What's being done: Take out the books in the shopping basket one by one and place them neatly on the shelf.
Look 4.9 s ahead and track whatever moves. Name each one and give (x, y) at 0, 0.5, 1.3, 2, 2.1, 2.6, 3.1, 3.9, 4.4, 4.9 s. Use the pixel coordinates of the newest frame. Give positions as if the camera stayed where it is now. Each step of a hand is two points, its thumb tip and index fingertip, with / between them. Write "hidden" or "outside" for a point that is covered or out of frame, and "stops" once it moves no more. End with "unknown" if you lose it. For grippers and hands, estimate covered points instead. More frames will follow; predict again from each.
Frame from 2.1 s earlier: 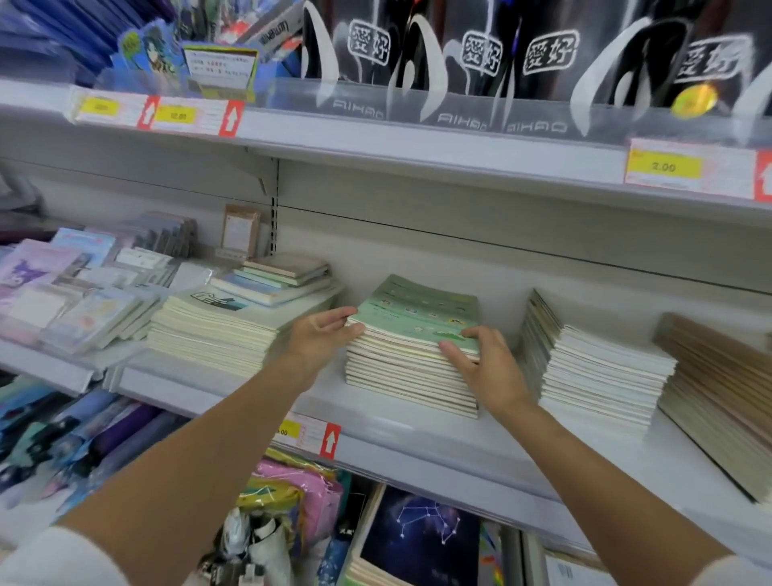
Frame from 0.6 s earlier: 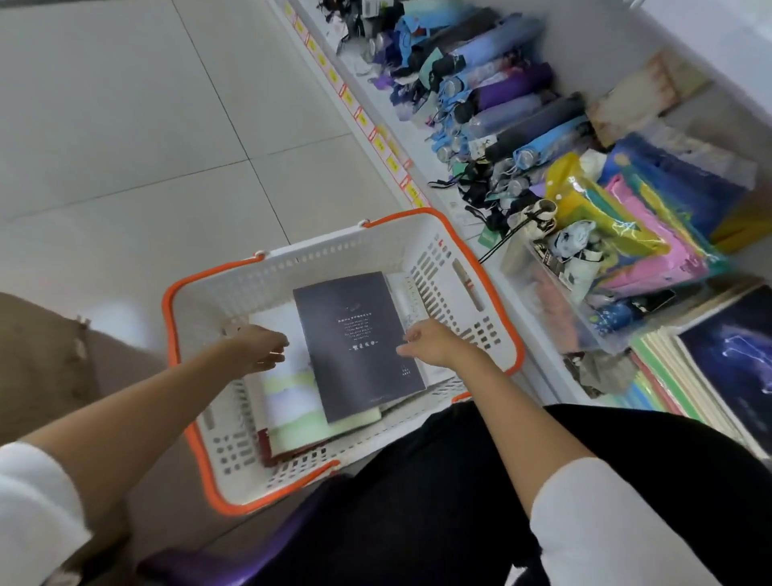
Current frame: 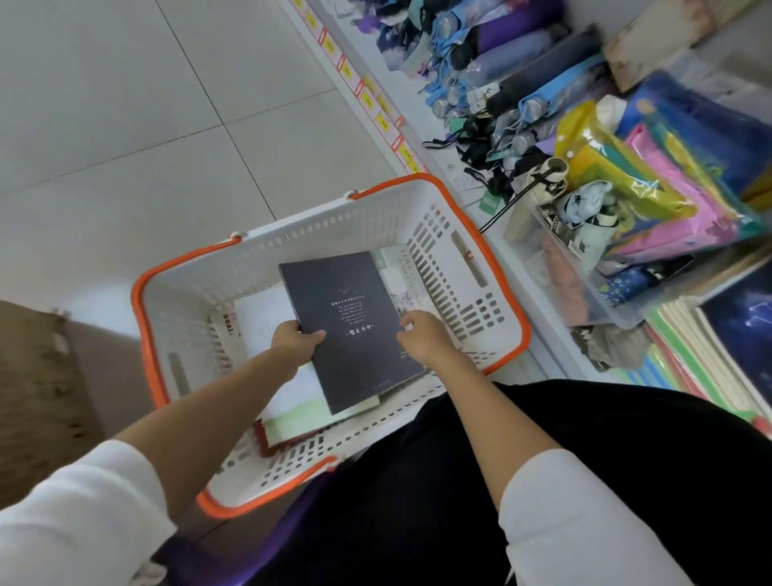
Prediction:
dark gray notebook: (351, 329) (302, 359) (315, 334) (490, 193) (577, 162) outside outside outside outside outside
left hand: (321, 335)/(313, 334) (284, 356)/(278, 359) (292, 315)/(292, 315) (443, 162)/(441, 166) (518, 129)/(505, 123) unknown
right hand: (403, 335)/(403, 324) (370, 392)/(360, 369) (363, 380)/(359, 335) (564, 245)/(585, 204) (703, 229)/(713, 159) unknown

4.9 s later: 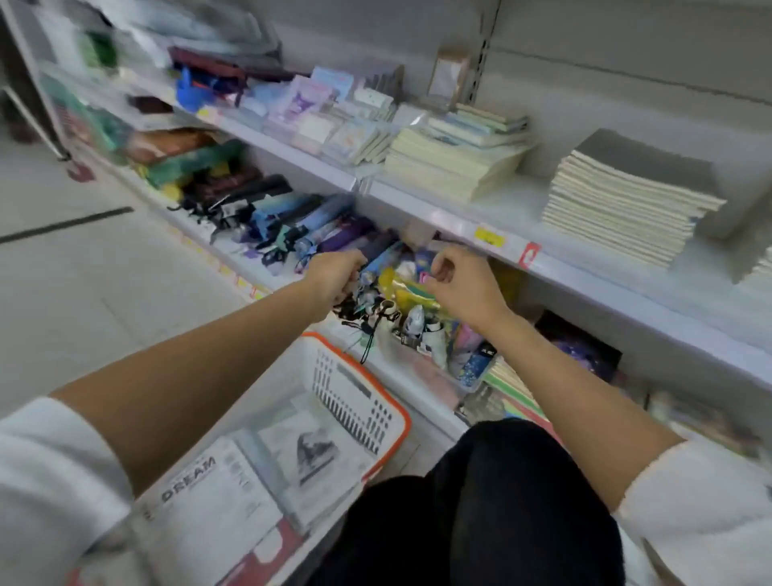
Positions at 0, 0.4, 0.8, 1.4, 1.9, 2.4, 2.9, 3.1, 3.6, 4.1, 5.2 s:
red and white DREAM notebook: (217, 520) (217, 520) (217, 520) (203, 496) (196, 477) (207, 449) (139, 451) (112, 437) (171, 394) (366, 209) (637, 190)
white notebook with mountain picture: (314, 457) (314, 457) (314, 457) (314, 457) (311, 457) (299, 456) (228, 510) (231, 487) (285, 407) (425, 265) (668, 159)
left hand: (363, 261)/(352, 270) (248, 395)/(246, 400) (208, 495)/(206, 504) (180, 561)/(168, 569) (168, 532)/(162, 524) (178, 501)/(195, 501) (194, 519)/(199, 514) (198, 493)/(210, 480) (249, 401)/(254, 397) (386, 245)/(394, 238) (604, 192)/(593, 153)
right hand: (431, 285)/(434, 281) (310, 403)/(315, 377) (301, 467)/(308, 449) (290, 480)/(295, 464) (290, 499)/(297, 474) (289, 510)/(292, 498) (219, 546)/(221, 524) (254, 480)/(291, 430) (321, 398)/(325, 378) (482, 286)/(484, 260) (756, 166)/(730, 210)

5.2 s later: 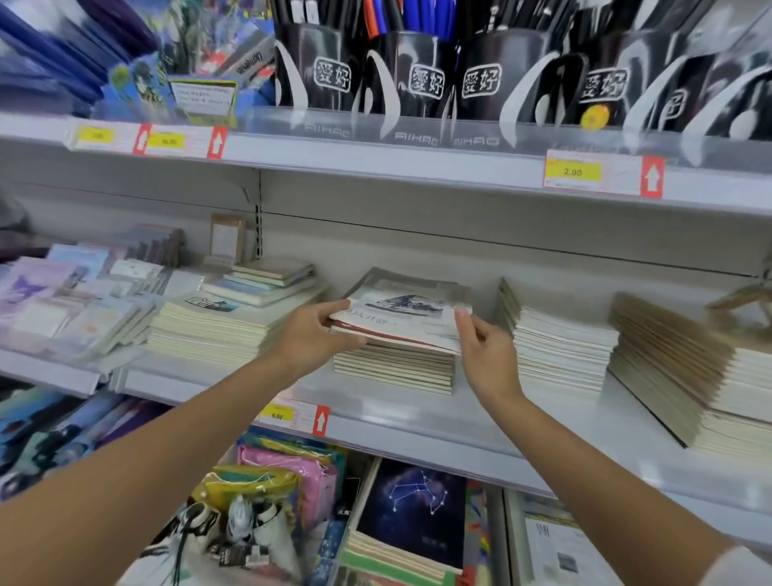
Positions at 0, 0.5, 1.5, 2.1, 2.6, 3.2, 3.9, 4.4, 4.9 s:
white notebook with mountain picture: (404, 308) (399, 301) (396, 294) (391, 301) stops
left hand: (367, 343)/(352, 306) (369, 323)/(348, 285) (340, 318)/(345, 307) outside outside outside outside outside outside
right hand: (462, 308)/(465, 339) (440, 322)/(451, 310) (418, 325)/(441, 300) (112, 575)/(129, 568) outside outside outside outside outside

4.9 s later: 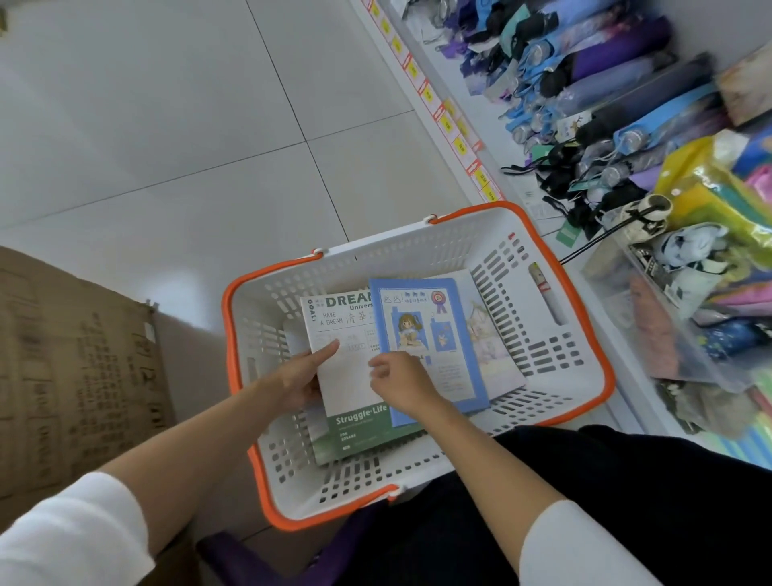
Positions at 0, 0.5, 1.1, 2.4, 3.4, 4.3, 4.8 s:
green and white DREAM notebook: (352, 369) (353, 372) (388, 435) hidden hidden hidden hidden
blue cartoon notebook: (427, 348) (425, 350) (361, 361) outside hidden hidden hidden
left hand: (342, 346)/(346, 353) (359, 360)/(356, 363) (355, 364)/(349, 374) outside unknown
right hand: (376, 382)/(372, 361) (395, 396)/(394, 349) (399, 407)/(422, 349) unknown

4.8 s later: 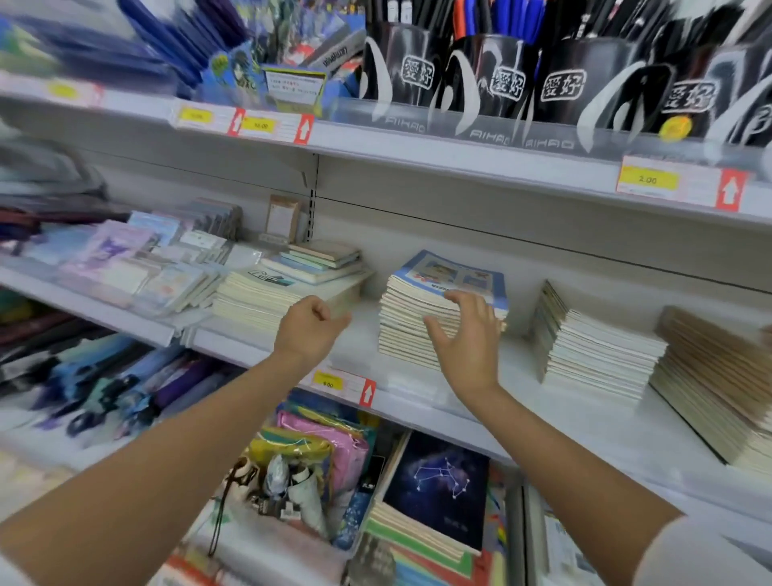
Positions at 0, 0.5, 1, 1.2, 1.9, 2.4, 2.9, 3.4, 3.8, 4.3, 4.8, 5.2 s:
pastel house notebook: outside outside outside outside outside outside outside outside (166, 519) (416, 312) (457, 294) (457, 274)
left hand: (348, 319)/(328, 326) (104, 543)/(61, 559) outside outside outside outside outside outside (90, 515)/(92, 506) (352, 338)/(360, 319) (420, 310)/(391, 279) (414, 298)/(398, 270)
right hand: (426, 317)/(444, 297) (158, 517)/(196, 478) outside outside outside outside outside outside (247, 512)/(226, 492) (484, 342)/(469, 309) (516, 302)/(529, 304) (483, 309)/(492, 301)

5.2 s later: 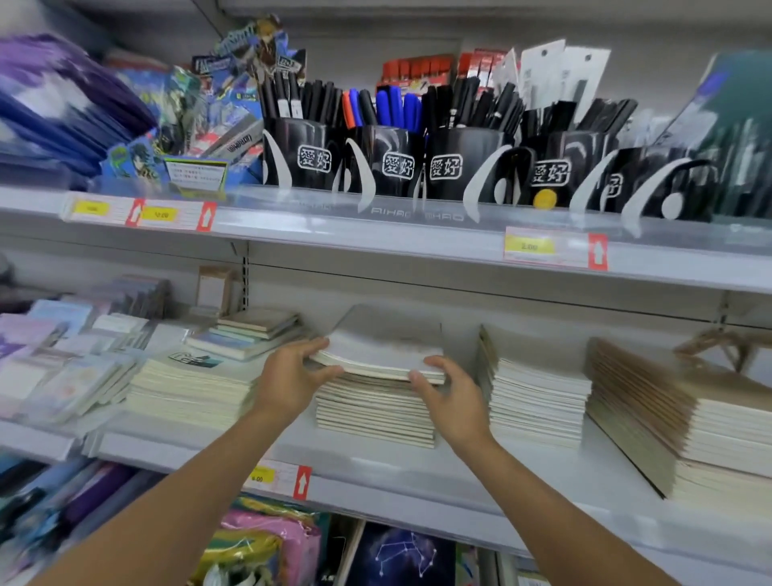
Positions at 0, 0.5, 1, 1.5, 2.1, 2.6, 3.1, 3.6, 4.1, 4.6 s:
left hand: (344, 369)/(327, 339) (340, 355)/(334, 335) (288, 367)/(284, 369) outside outside unknown
right hand: (412, 373)/(422, 362) (411, 361)/(435, 348) (382, 372)/(390, 353) outside outside outside outside outside outside outside

